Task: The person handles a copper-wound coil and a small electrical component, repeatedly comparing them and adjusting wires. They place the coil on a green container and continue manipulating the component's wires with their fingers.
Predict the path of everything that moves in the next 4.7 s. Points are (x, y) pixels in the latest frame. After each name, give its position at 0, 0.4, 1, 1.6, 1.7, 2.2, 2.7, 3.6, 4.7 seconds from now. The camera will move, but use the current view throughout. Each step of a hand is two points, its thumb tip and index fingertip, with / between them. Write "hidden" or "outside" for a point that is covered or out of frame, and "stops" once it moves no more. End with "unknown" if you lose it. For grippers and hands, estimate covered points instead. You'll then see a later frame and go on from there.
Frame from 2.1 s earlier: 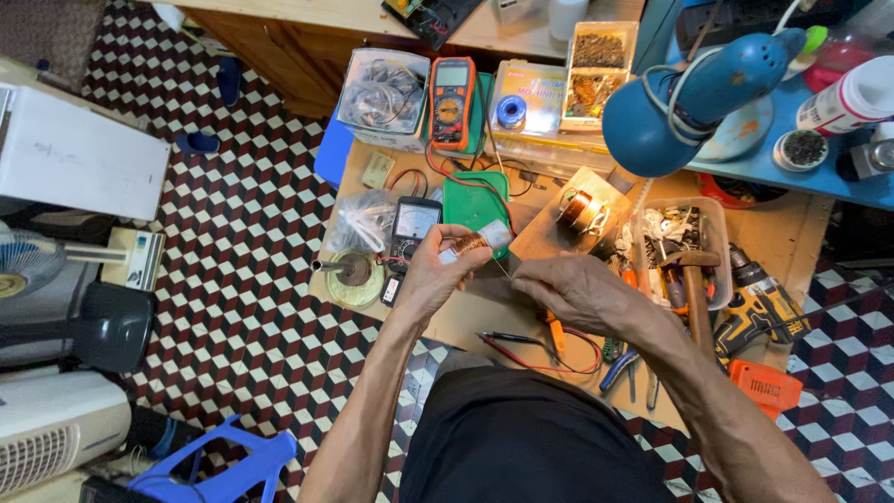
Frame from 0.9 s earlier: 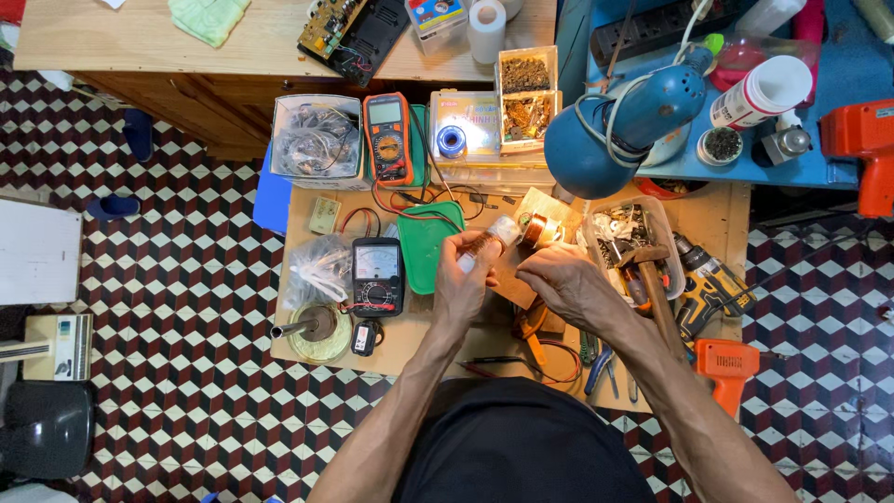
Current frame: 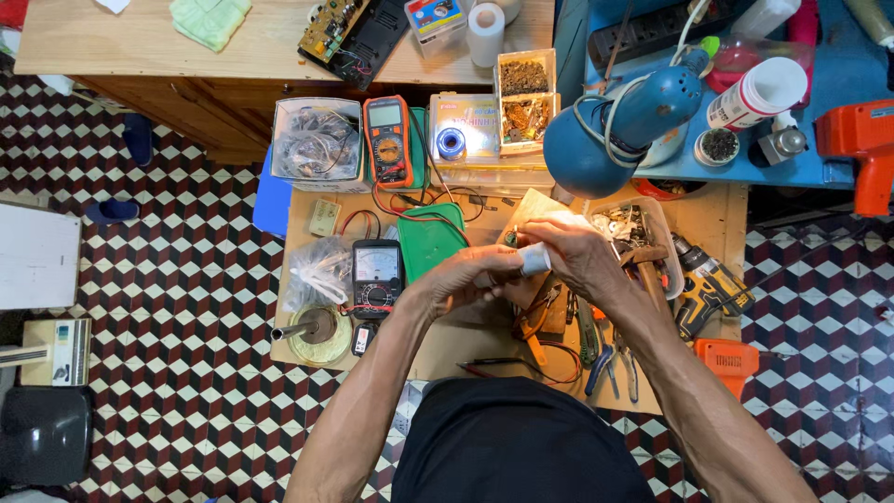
white tube wound with copper wire: (514, 264) (497, 234) (495, 228) (490, 235) (494, 234) (461, 237) (461, 241) (373, 319) (315, 249)
small copper-wound transformer bobbin: (531, 242) (529, 247) (529, 255) (514, 260) (511, 262) (517, 254) (505, 266) (440, 299) hidden
left hand: (517, 257)/(523, 263) (492, 219)/(503, 224) (489, 208)/(508, 209) (484, 217)/(500, 226) (486, 217)/(506, 225) (451, 218)/(474, 221) (457, 227)/(484, 213) (365, 314)/(388, 306) (306, 241)/(339, 241)
right hand: (535, 247)/(522, 226) (525, 267)/(529, 228) (536, 268)/(536, 221) (513, 277)/(523, 226) (515, 281)/(517, 230) (531, 273)/(536, 231) (521, 278)/(506, 230) (449, 318)/(462, 284) (366, 259)/(363, 245)

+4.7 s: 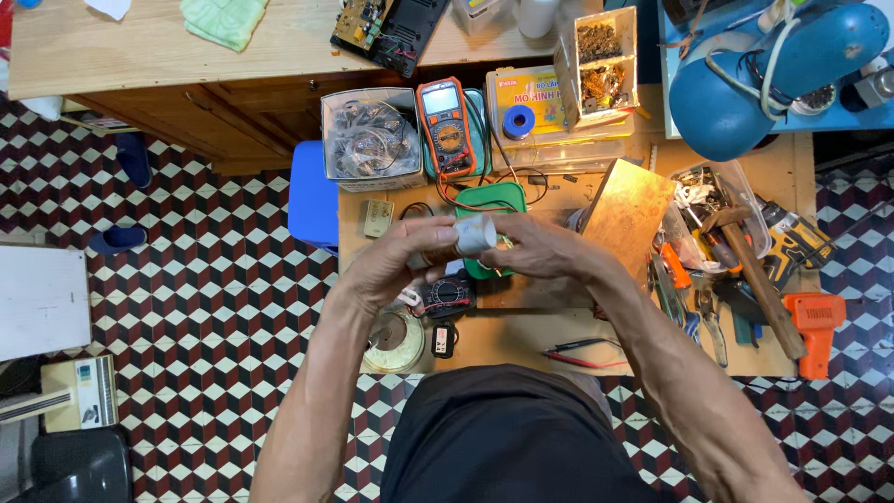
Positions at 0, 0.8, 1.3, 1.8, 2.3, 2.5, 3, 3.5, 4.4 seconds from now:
white tube wound with copper wire: (451, 242) (450, 213) (480, 260) (487, 223) (495, 220) (506, 221) (527, 209) (529, 202) (515, 184)
small copper-wound transformer bobbin: hidden (484, 284) (484, 284) (484, 284) (484, 284) (484, 284) (484, 284) (504, 270) (511, 353)
left hand: (450, 232)/(470, 231) (463, 207)/(465, 209) (489, 273)/(476, 249) (493, 238)/(475, 219) (486, 206)/(486, 232) (499, 198)/(499, 227) (456, 233)/(467, 229) (499, 272)/(488, 263) (476, 220)/(457, 180)
right hand: (482, 250)/(470, 236) (495, 221)/(495, 221) (500, 236)/(497, 231) (506, 236)/(501, 233) (526, 234)/(516, 182) (525, 226)/(517, 196) (546, 213)/(547, 197) (552, 207)/(555, 192) (546, 177)/(546, 181)

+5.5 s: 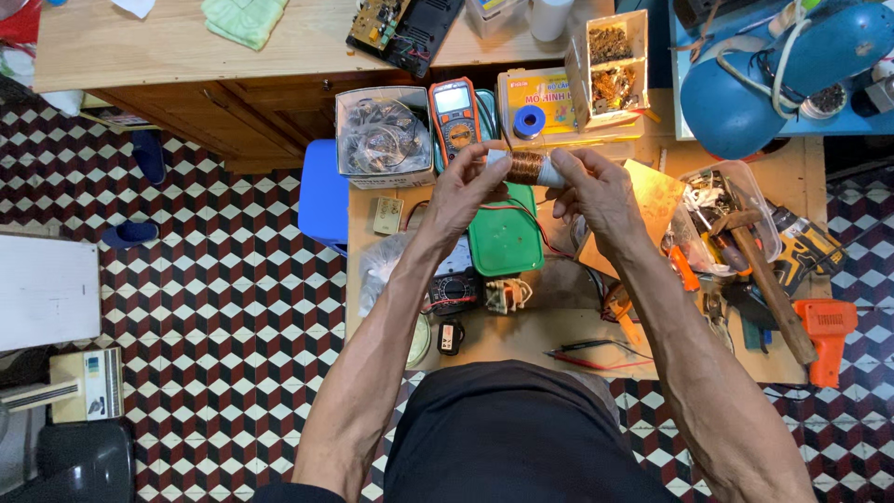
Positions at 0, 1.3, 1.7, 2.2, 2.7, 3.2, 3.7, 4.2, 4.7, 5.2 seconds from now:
white tube wound with copper wire: (527, 168) (590, 244) (633, 247) (645, 261) (662, 267) (658, 257) (652, 214) (628, 200) (632, 197) (612, 191)
left hand: (504, 163)/(502, 152) (559, 247)/(562, 219) (602, 252)/(597, 227) (631, 270)/(637, 232) (638, 290)/(644, 236) (638, 270)/(639, 221) (635, 238)/(628, 188) (604, 217)/(594, 163) (593, 196)/(589, 162) (573, 183)/(569, 162)
right hand: (560, 157)/(549, 166) (618, 262)/(624, 234) (662, 279)/(679, 237) (696, 266)/(683, 258) (711, 279)/(725, 254) (704, 259)/(718, 230) (697, 209)/(684, 184) (679, 193)/(653, 180) (681, 203)/(674, 172) (653, 198)/(647, 166)

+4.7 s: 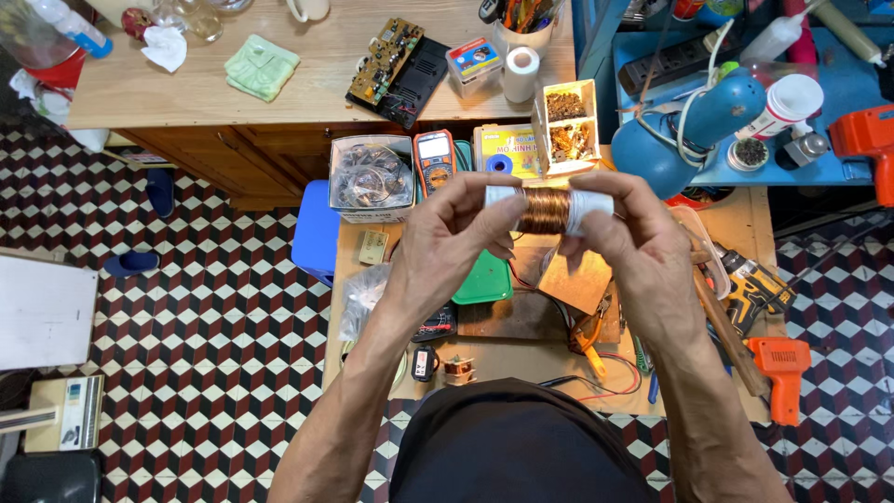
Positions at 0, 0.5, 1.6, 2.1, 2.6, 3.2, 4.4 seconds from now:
white tube wound with copper wire: (548, 211) (537, 209) (527, 219) (546, 220) (593, 208) (607, 224) (634, 218)
left hand: (512, 206)/(517, 186) (503, 201)/(507, 188) (498, 222)/(496, 180) (527, 219)/(517, 182) (556, 200)/(555, 173) (573, 218)/(574, 201) (594, 215)/(598, 180)
right hand: (583, 215)/(581, 193) (564, 212)/(564, 190) (568, 213)/(540, 224) (589, 235)/(577, 209) (644, 226)/(632, 194) (651, 224)/(646, 208) (679, 207)/(663, 197)

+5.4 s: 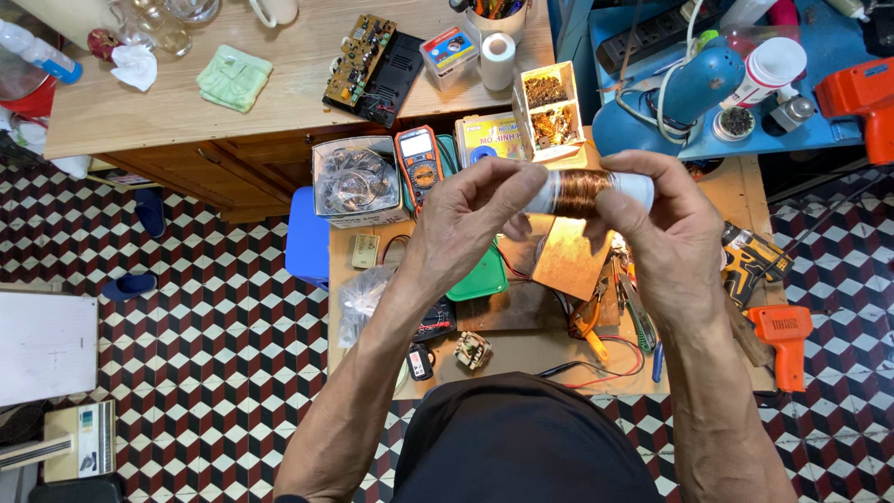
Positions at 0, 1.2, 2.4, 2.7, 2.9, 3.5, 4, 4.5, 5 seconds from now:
white tube wound with copper wire: (584, 193) (599, 195) (626, 187) (629, 190) (620, 193) (638, 213) (660, 202) (647, 200) (611, 212)
left hand: (533, 184)/(543, 168) (542, 177)/(553, 154) (569, 192)/(577, 153) (576, 218)/(576, 164) (571, 200)/(576, 169) (603, 255)/(600, 182) (617, 223)/(612, 173) (611, 218)/(610, 172) (573, 204)/(577, 187)
right hand: (610, 193)/(610, 169) (633, 178)/(632, 157) (668, 182)/(662, 165) (672, 169)/(663, 170) (647, 204)/(654, 170) (671, 230)/(677, 198) (705, 229)/(704, 188) (704, 203)/(689, 187) (646, 210)/(645, 188)

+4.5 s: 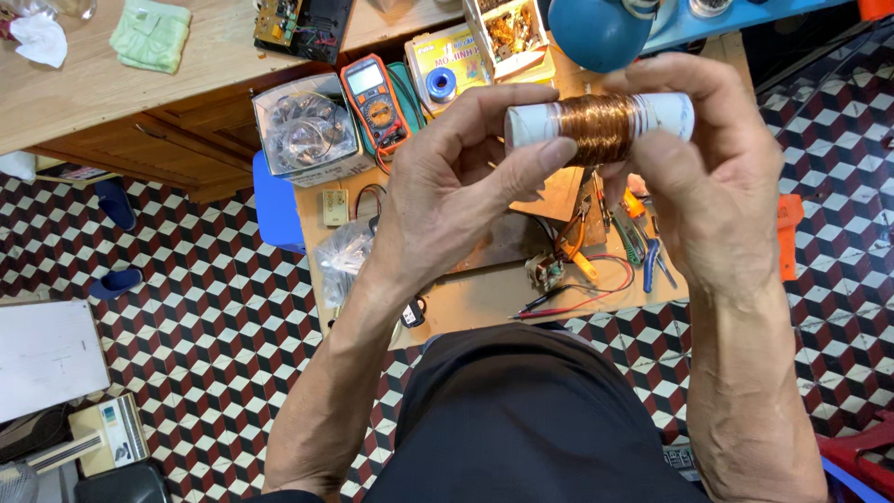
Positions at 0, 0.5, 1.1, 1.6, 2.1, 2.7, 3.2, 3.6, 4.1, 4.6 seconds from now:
white tube wound with copper wire: (598, 127) (564, 147) (504, 178) (490, 193) (492, 208) (497, 229) (497, 255) (512, 258) (512, 254) (515, 262)
left hand: (555, 159)/(550, 100) (517, 146)/(523, 123) (466, 185)/(465, 163) (454, 193)/(458, 188) (461, 206)/(461, 197) (470, 231)/(472, 226) (479, 246)/(481, 253) (495, 251)/(494, 243) (493, 230)/(490, 249) (457, 240)/(475, 253)
right hand: (664, 119)/(648, 101) (602, 137)/(600, 109) (540, 166)/(528, 157) (519, 192)/(513, 175) (517, 197)/(513, 193) (527, 215)/(518, 224) (521, 245)/(514, 247) (543, 246)/(531, 245) (533, 256)/(526, 245) (529, 264)/(519, 256)

